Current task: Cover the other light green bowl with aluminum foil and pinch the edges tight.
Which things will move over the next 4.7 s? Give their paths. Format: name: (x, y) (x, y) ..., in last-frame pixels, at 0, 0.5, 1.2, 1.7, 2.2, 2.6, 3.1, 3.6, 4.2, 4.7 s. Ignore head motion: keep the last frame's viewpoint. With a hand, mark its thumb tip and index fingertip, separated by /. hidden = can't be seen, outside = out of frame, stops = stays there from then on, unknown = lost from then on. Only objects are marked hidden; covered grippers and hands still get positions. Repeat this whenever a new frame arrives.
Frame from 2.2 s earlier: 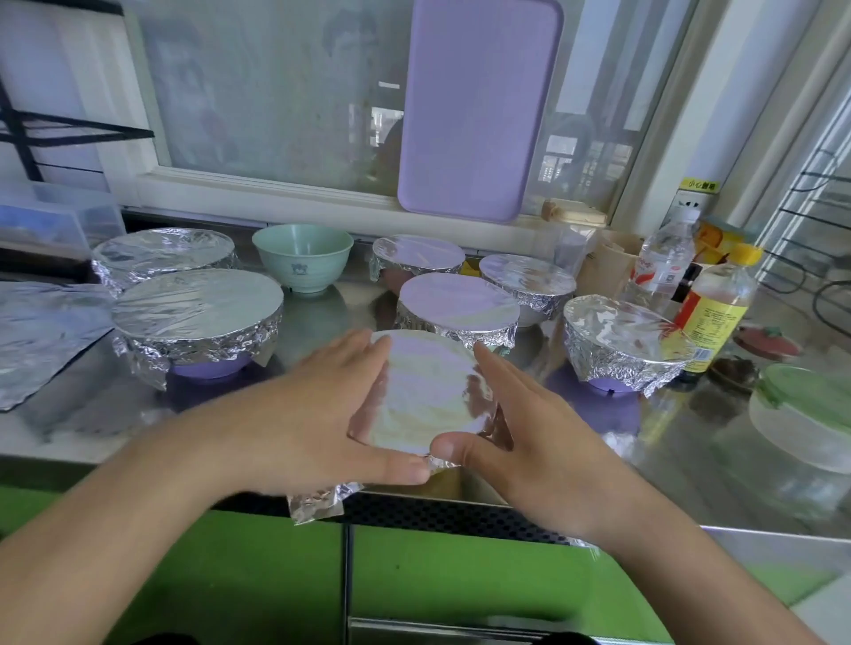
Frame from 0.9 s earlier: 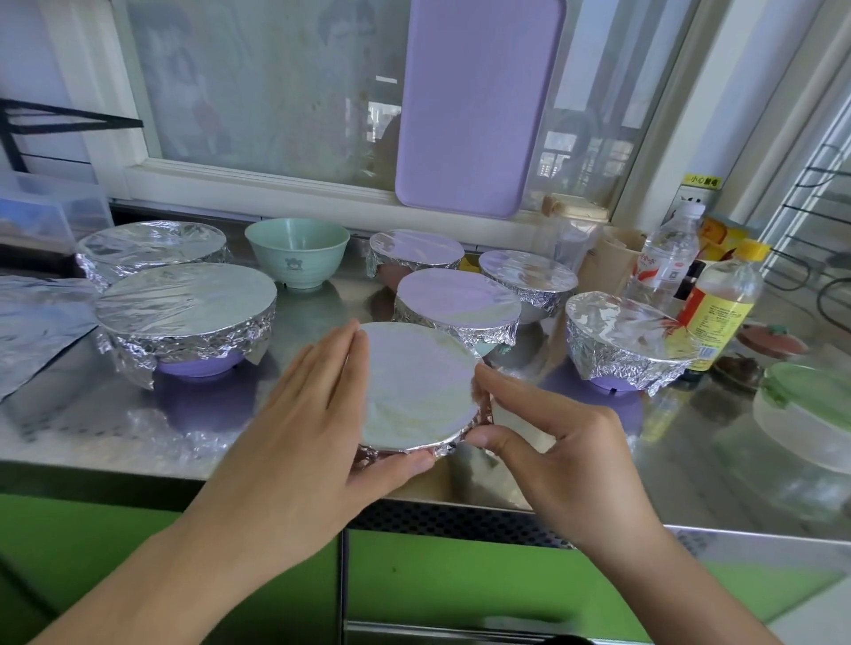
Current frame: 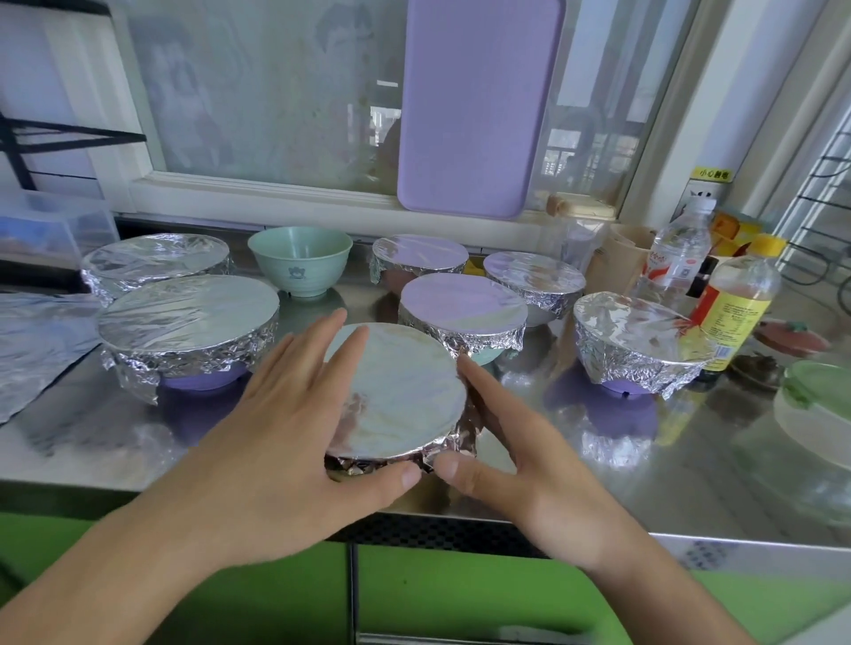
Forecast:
left hand: (420, 475)/(363, 310) (467, 441)/(415, 337) (459, 438)/(414, 321) (458, 437)/(412, 319) (459, 435)/(413, 319) (462, 441)/(412, 323) (460, 439)/(407, 321) (459, 438)/(411, 348) (459, 439)/(406, 361) (458, 440)/(402, 362)
right hand: (437, 453)/(441, 367) (448, 373)/(432, 345) (461, 420)/(450, 403) (463, 403)/(452, 414) (460, 462)/(450, 352) (474, 388)/(476, 326) (443, 467)/(462, 442) (430, 474)/(444, 483) (448, 511)/(462, 483) (515, 507)/(475, 433)

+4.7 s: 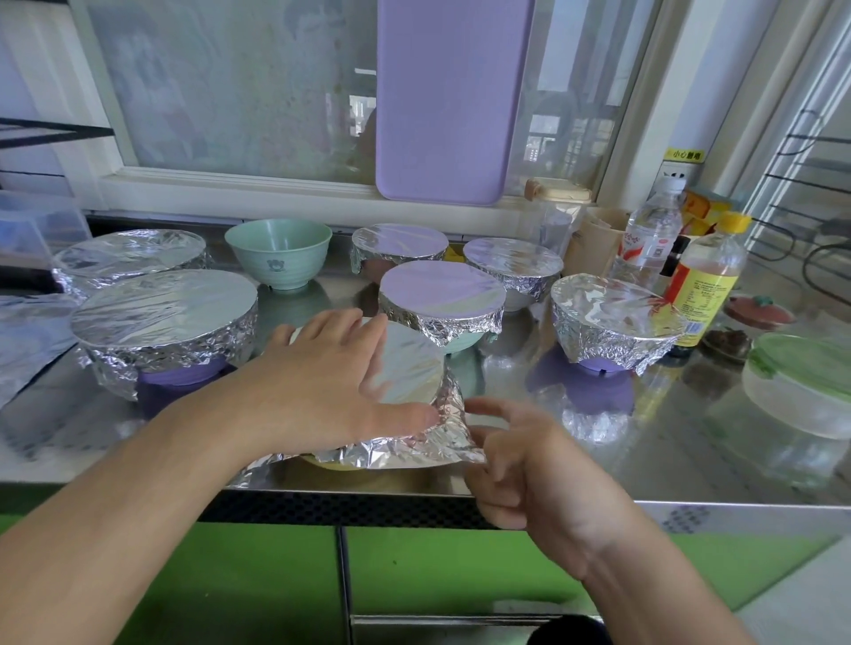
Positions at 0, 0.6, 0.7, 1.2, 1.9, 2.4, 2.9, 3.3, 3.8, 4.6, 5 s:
foil-covered yellow bowl: (360, 394) (361, 393) (361, 394) (361, 394) (360, 392) (360, 392) (361, 391) (360, 391) (358, 391) (350, 389) (343, 391)
left hand: (433, 419)/(381, 348) (434, 418)/(390, 330) (435, 418)/(388, 337) (434, 418)/(388, 341) (438, 417)/(388, 339) (435, 413)/(387, 319) (432, 417)/(383, 311) (432, 417)/(383, 310) (433, 415)/(379, 308) (412, 438)/(351, 303) (414, 450)/(339, 307)
right hand: (491, 480)/(455, 413) (446, 481)/(428, 438) (447, 469)/(432, 442) (450, 454)/(436, 425) (428, 444)/(437, 451) (414, 453)/(410, 449) (443, 365)/(439, 353) (455, 332)/(469, 379) (446, 371)/(464, 397) (445, 362)/(465, 394) (438, 380)/(458, 400)

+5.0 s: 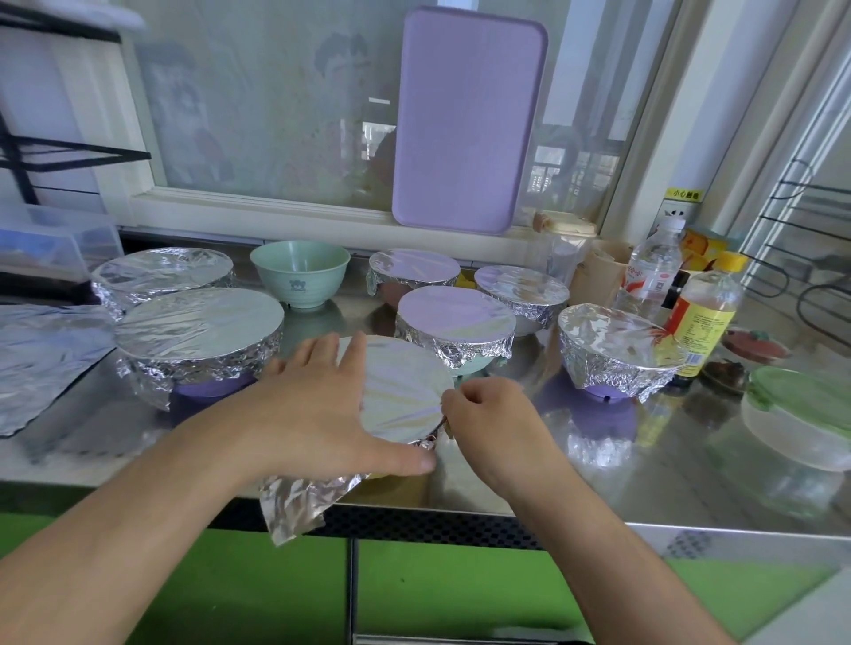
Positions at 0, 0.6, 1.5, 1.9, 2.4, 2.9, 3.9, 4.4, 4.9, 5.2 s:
foil-covered yellow bowl: (368, 408) (349, 413) (351, 414) (351, 414) (351, 417) (358, 418) stops
left hand: (437, 465)/(364, 329) (408, 470)/(364, 323) (408, 469)/(364, 328) (408, 470)/(360, 327) (403, 486)/(348, 330) stops
right hand: (455, 401)/(476, 421) (436, 368)/(437, 391) (439, 403)/(450, 446) (428, 411)/(453, 458) (437, 395)/(459, 428) (422, 412)/(447, 461) (410, 430)/(417, 492) (445, 429)/(426, 453) (450, 395)/(457, 429) (458, 399)/(471, 434)

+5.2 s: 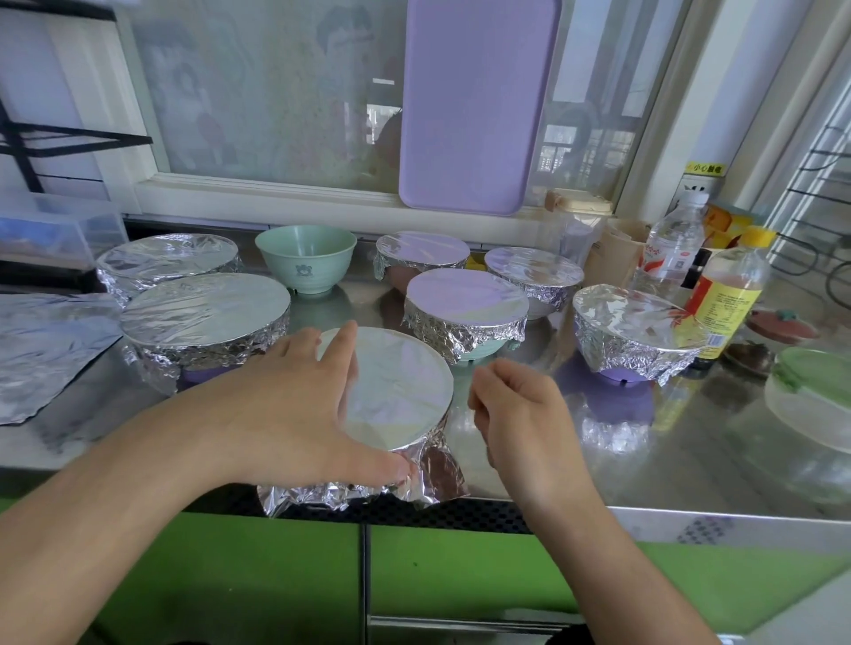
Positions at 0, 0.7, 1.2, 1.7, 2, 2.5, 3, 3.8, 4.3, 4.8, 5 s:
foil-covered yellow bowl: (368, 404) (371, 405) (371, 406) (371, 405) (370, 405) (371, 405) (371, 404) (365, 402) (352, 395) stops
left hand: (412, 470)/(351, 311) (411, 474)/(355, 315) (410, 478)/(354, 318) (405, 476)/(355, 315) (404, 478)/(354, 318) (407, 476)/(356, 315) (402, 475)/(357, 316) (424, 476)/(336, 316) (418, 443)/(377, 302) (409, 441)/(361, 307) (411, 440)/(363, 306)
right hand: (471, 383)/(485, 418) (401, 479)/(427, 475) (441, 501)/(456, 489) (437, 511)/(433, 474) (410, 486)/(431, 463) (408, 471)/(434, 491) (411, 434)/(449, 365) (445, 431)/(449, 380) (443, 394)/(423, 357) (434, 402)/(433, 379) (436, 403)/(437, 388)

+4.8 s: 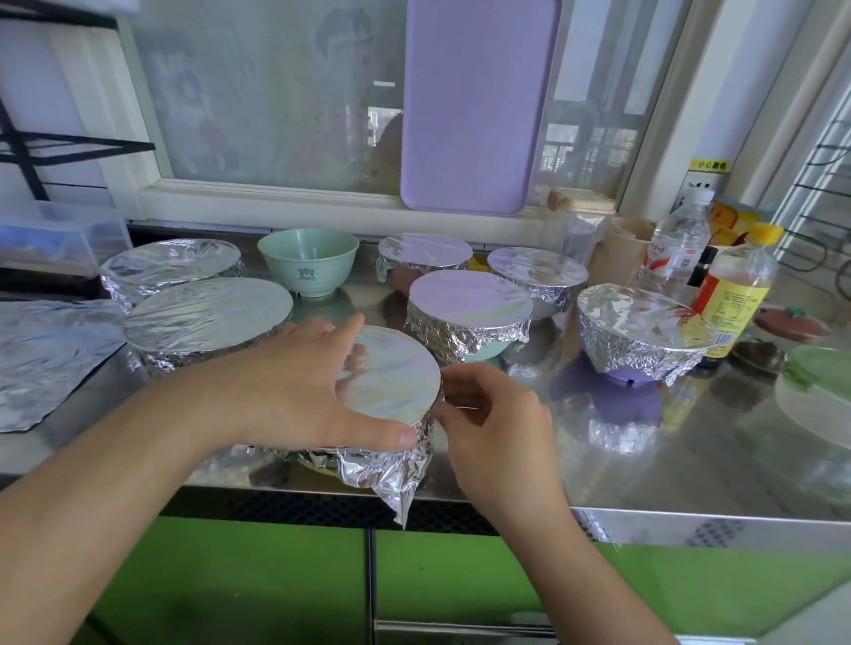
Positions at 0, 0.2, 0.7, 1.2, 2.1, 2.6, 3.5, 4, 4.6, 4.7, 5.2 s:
left hand: (414, 446)/(363, 311) (415, 444)/(365, 310) (417, 446)/(365, 313) (417, 446)/(361, 312) (419, 446)/(362, 313) (414, 444)/(361, 314) (420, 444)/(354, 315) (393, 485)/(356, 317) (377, 481)/(348, 314) (383, 492)/(346, 316) (378, 479)/(328, 309)
right hand: (438, 405)/(437, 382) (441, 406)/(441, 392) (401, 457)/(429, 455) (415, 467)/(435, 449) (405, 472)/(418, 470) (424, 436)/(423, 448) (445, 428)/(450, 444) (400, 406)/(431, 446) (382, 417)/(377, 478) (383, 415)/(376, 475) (387, 421)/(386, 469)

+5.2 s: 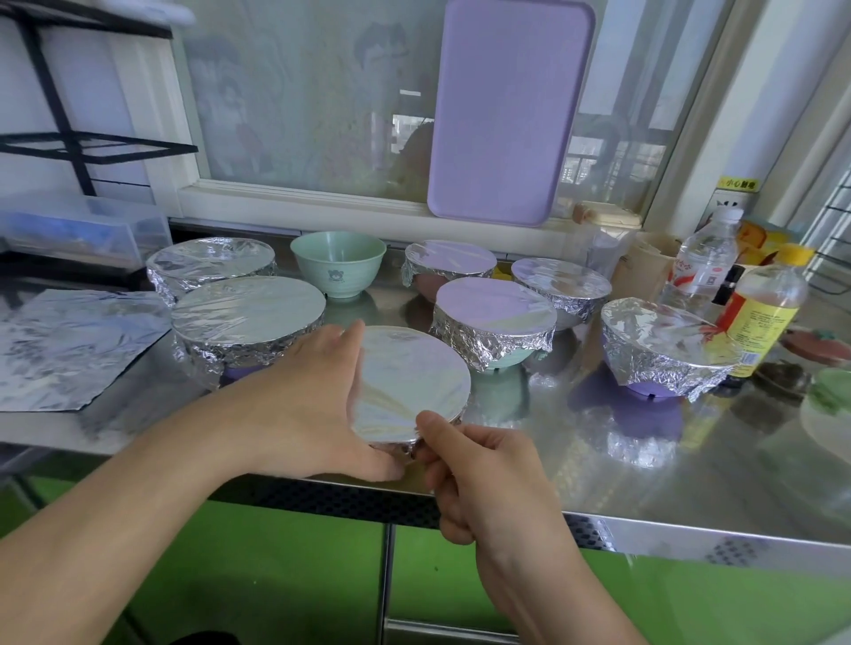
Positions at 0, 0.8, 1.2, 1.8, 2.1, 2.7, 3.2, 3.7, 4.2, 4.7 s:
foil-covered yellow bowl: (388, 400) (382, 395) (380, 389) (378, 385) (376, 385) (385, 382) (391, 383) (386, 378) (377, 368) (382, 368)
left hand: (408, 473)/(364, 310) (383, 453)/(292, 320) (364, 441)/(304, 318) (371, 455)/(328, 333) (368, 447)/(311, 326) (367, 432)/(319, 328) (408, 457)/(333, 328) (422, 460)/(351, 340) (335, 349)/(315, 318) (310, 346)/(314, 331)
right hand: (419, 418)/(418, 463) (417, 415)/(415, 466) (432, 407)/(434, 450) (438, 388)/(457, 428) (456, 348)/(461, 345) (460, 360)/(436, 345) (463, 350)/(429, 342) (464, 329)/(432, 336) (450, 333)/(440, 329) (459, 337)/(427, 339)

